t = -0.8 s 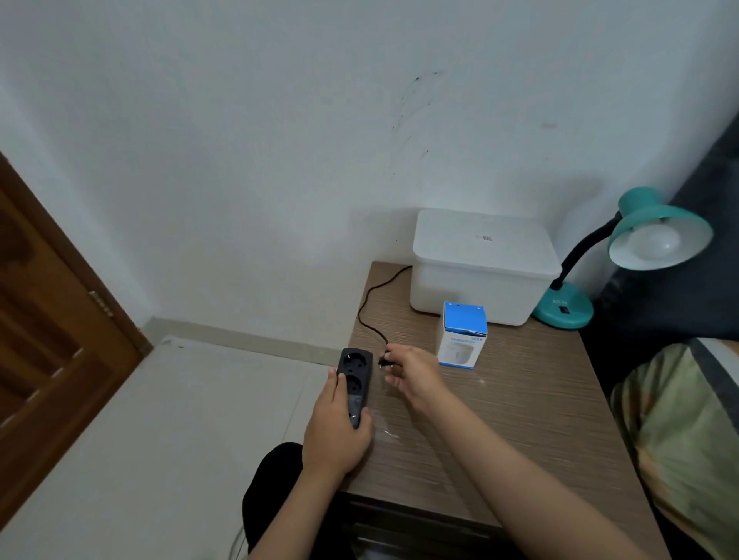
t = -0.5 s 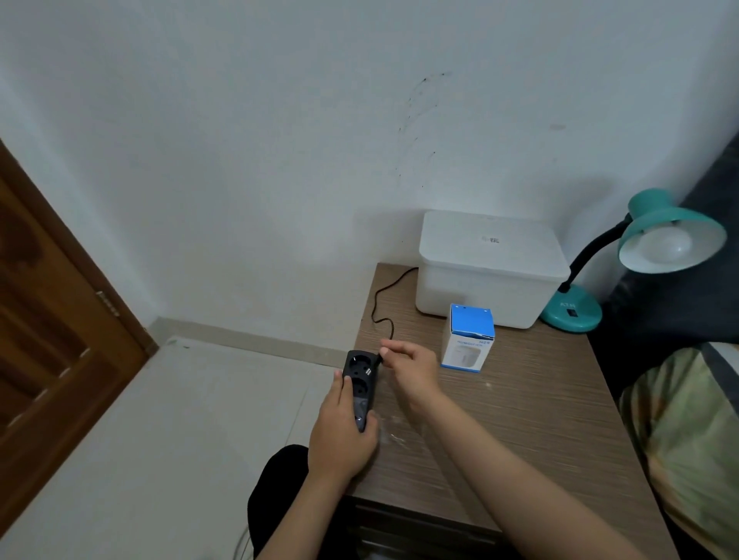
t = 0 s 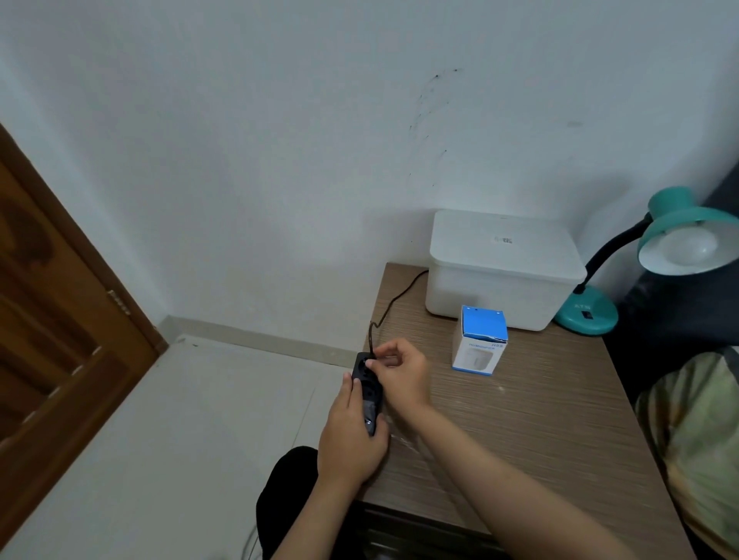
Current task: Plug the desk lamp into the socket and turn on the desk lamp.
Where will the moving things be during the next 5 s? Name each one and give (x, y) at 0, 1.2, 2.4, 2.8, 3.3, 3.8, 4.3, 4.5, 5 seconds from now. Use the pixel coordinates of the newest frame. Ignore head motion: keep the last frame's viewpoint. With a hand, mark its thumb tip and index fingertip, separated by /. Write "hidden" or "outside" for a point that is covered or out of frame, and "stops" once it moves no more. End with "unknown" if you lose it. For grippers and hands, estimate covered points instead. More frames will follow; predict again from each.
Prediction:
left hand: (384, 413)/(355, 372) (384, 410)/(357, 372) (574, 376)/(563, 340) (576, 376)/(564, 340) (569, 367)/(563, 340) stops
right hand: (366, 364)/(374, 357) (390, 377)/(393, 367) (576, 330)/(588, 314) (576, 329)/(587, 316) (578, 328)/(589, 310) stops

